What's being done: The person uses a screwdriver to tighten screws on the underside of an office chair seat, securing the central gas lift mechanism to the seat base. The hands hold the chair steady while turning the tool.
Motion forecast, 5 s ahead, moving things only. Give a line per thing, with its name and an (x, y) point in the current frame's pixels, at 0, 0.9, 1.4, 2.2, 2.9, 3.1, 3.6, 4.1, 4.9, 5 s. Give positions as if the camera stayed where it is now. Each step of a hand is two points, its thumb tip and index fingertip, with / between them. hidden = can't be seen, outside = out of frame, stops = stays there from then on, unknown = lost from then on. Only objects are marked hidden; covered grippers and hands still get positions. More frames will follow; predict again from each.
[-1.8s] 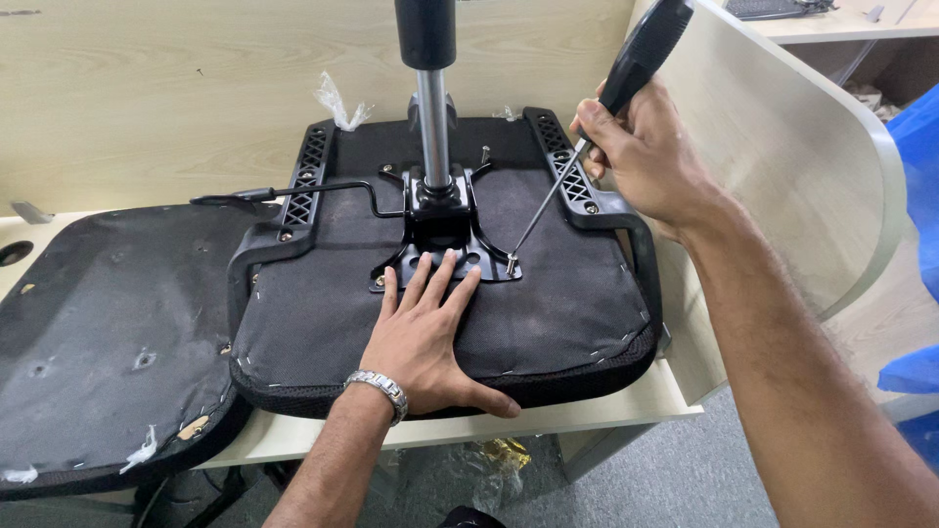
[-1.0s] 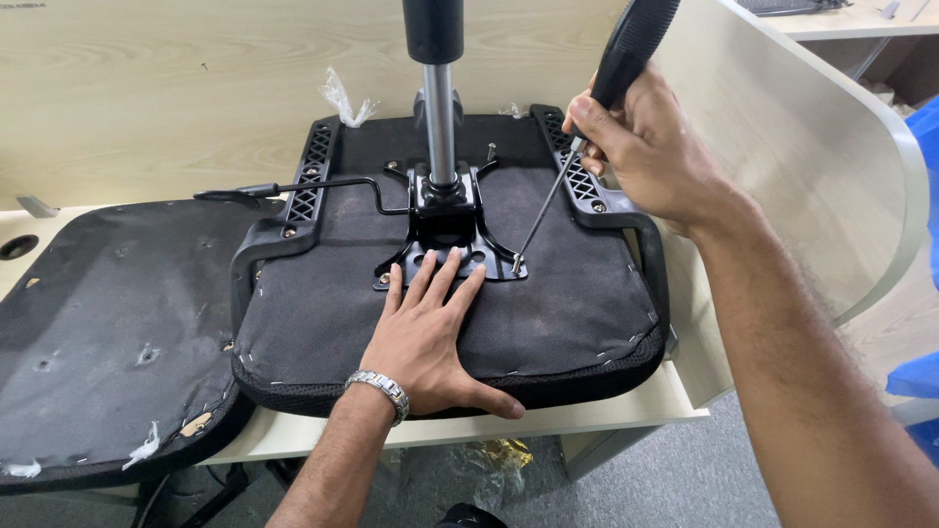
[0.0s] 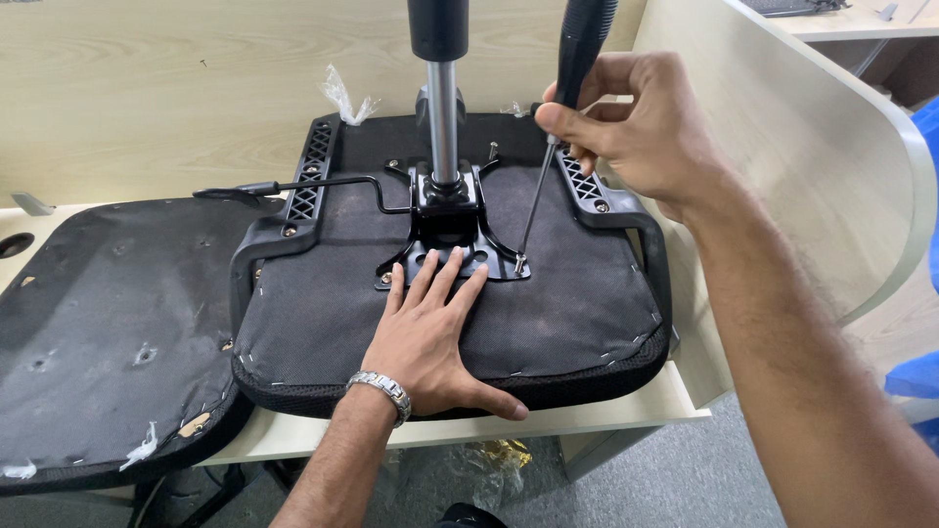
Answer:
black-handled screwdriver: (562, 111) (563, 128) (586, 102) (583, 107) (592, 111) (591, 110) (592, 108) (604, 113) (587, 113) (586, 115)
left hand: (518, 427)/(474, 271) (517, 428)/(474, 272) (518, 430)/(473, 272) (518, 432)/(474, 273) (444, 264)/(410, 253) (422, 233)/(396, 228) (418, 227)/(406, 235) stops
right hand: (540, 114)/(552, 117) (534, 137)/(549, 121) (570, 81)/(571, 106) (549, 95)/(567, 105) (559, 92)/(582, 110) (558, 90)/(583, 102) (558, 84)/(580, 100) (577, 87)/(595, 105) (547, 107)/(579, 110) (522, 100)/(557, 91)

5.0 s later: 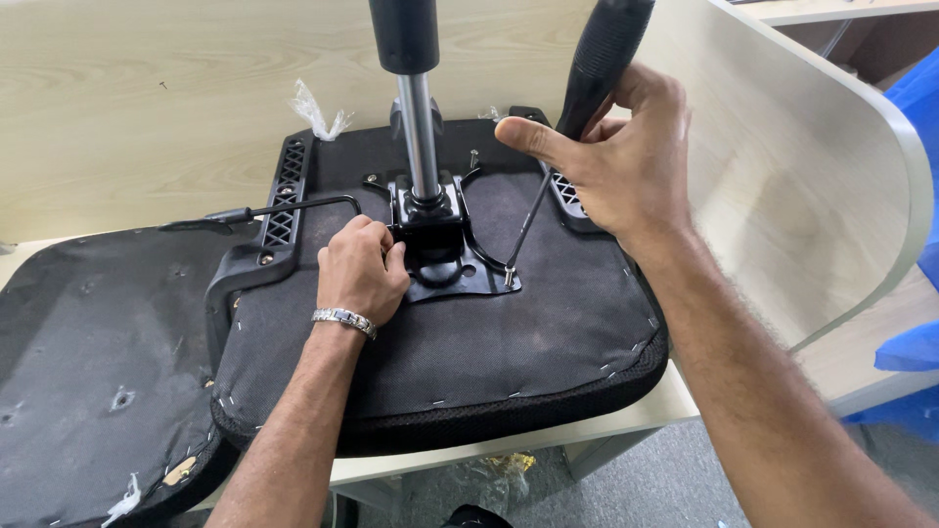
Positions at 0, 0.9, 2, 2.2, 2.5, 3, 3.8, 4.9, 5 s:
black-handled screwdriver: (569, 126) (553, 117) (582, 135) (571, 129) (549, 128) (552, 128) (550, 127) (533, 129) (535, 127)
right hand: (501, 115)/(536, 102) (517, 118)/(530, 105) (532, 130)/(559, 126) (565, 128)/(552, 115) (508, 125)/(553, 134) (507, 140)/(528, 133) (501, 112)/(538, 124) (489, 135)/(531, 140) (487, 136)/(527, 136)

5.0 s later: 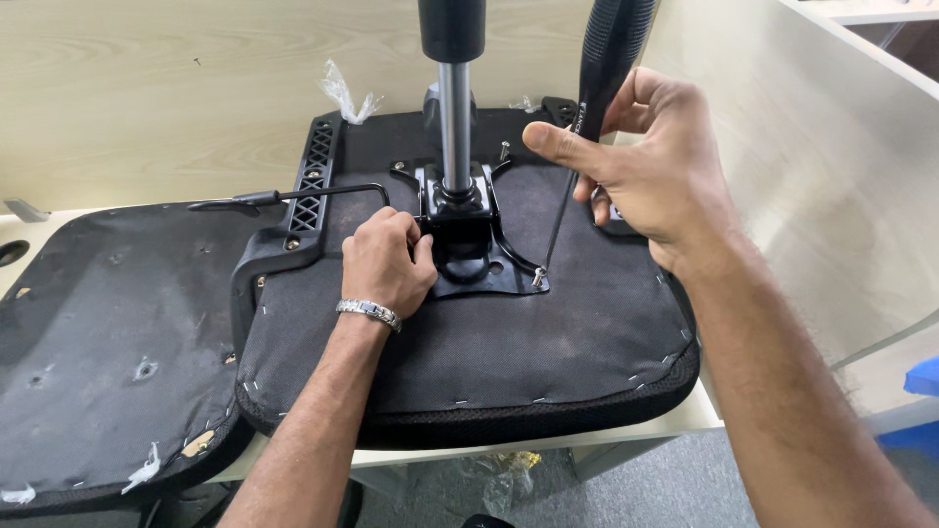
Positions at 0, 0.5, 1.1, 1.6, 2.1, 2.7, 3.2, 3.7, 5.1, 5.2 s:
black-handled screwdriver: (588, 125) (584, 120) (600, 127) (606, 120) (606, 122) (600, 122) (610, 127) (601, 128) (591, 124) (594, 121)
right hand: (536, 131)/(578, 133) (557, 129)/(565, 118) (564, 121)/(581, 115) (598, 107)/(599, 93) (578, 123)/(569, 97) (563, 132)/(574, 98) (555, 132)/(573, 124) (556, 134)/(586, 132) (572, 139)/(568, 106) (582, 119)/(562, 100)

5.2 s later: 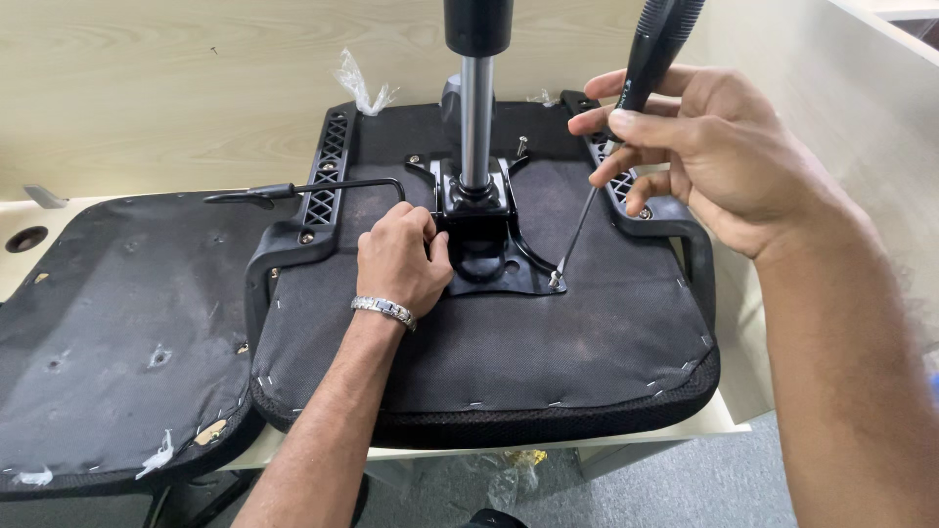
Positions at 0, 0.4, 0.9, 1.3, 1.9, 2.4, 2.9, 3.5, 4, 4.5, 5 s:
black-handled screwdriver: (624, 120) (630, 130) (625, 131) (629, 127) (635, 128) (627, 128) (613, 130) (617, 133) (647, 138) (622, 132) (614, 130)
right hand: (612, 118)/(590, 98) (574, 131)/(598, 133) (599, 144)/(600, 119) (638, 124)/(618, 104) (634, 126)/(623, 114) (620, 118)/(609, 105) (565, 121)/(592, 111) (580, 124)/(626, 126) (593, 130)/(612, 133) (595, 140)/(615, 122) (625, 129)/(613, 113)

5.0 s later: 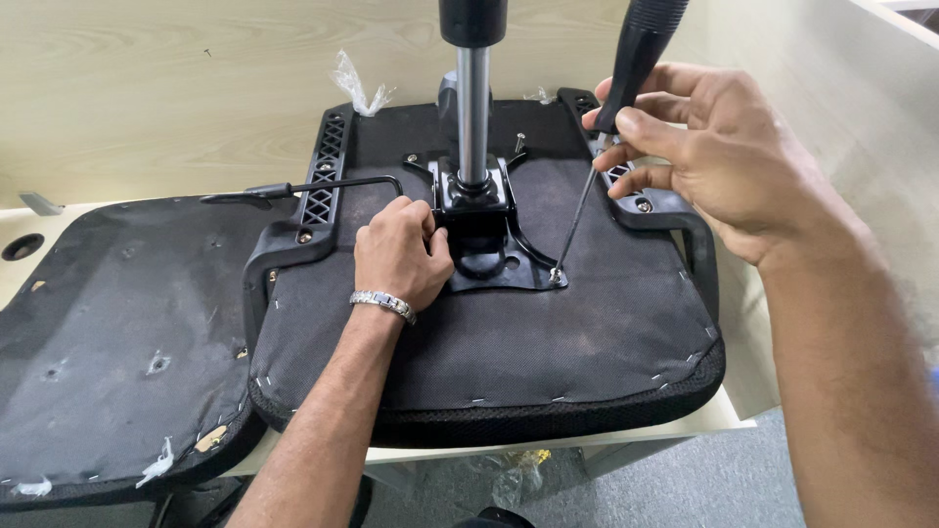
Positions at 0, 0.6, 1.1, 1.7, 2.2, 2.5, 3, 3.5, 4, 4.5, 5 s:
black-handled screwdriver: (610, 120) (614, 118) (626, 118) (617, 125) (635, 137) (627, 135) (620, 134) (627, 136) (637, 127) (619, 123) (637, 130)
right hand: (621, 118)/(609, 103) (611, 120)/(599, 111) (603, 118)/(593, 104) (595, 130)/(588, 122) (592, 130)/(612, 131) (625, 124)/(602, 120) (589, 139)/(594, 117) (575, 138)/(619, 150) (631, 93)/(613, 114) (574, 128)/(595, 116) (573, 149)/(597, 156)

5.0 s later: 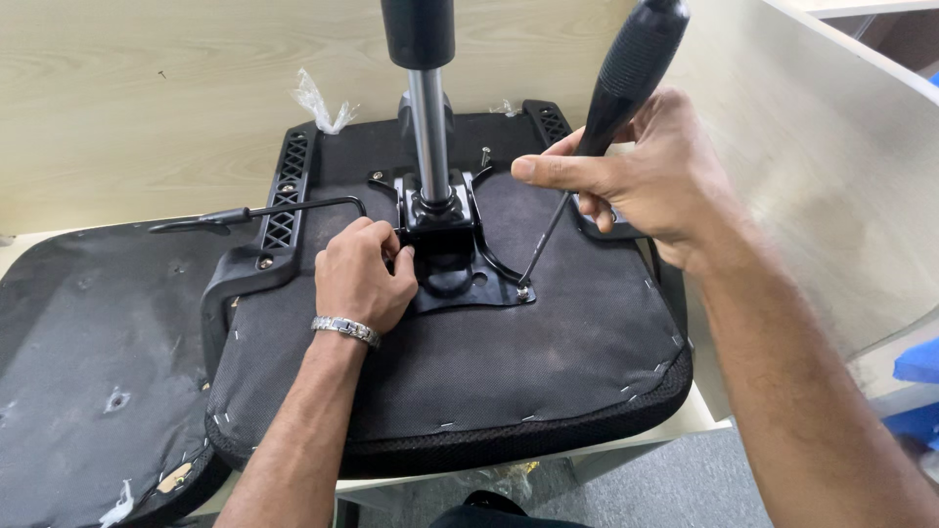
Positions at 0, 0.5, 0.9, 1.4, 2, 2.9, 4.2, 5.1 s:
black-handled screwdriver: (590, 147) (597, 149) (598, 162) (562, 150) (519, 148) (544, 142) (556, 142) (602, 154)
left hand: (407, 251)/(392, 261) (521, 275)/(484, 263) (554, 255)/(545, 253) (531, 257)/(549, 252) (529, 253)/(528, 259) (530, 262)/(536, 271) (515, 255)/(519, 245) (454, 289)/(373, 240)
right hand: (528, 167)/(553, 172) (532, 158)/(556, 159) (532, 153)/(557, 134) (535, 152)/(580, 124) (547, 143)/(563, 120) (544, 142)/(528, 128) (532, 150)/(540, 133) (584, 149)/(587, 143)

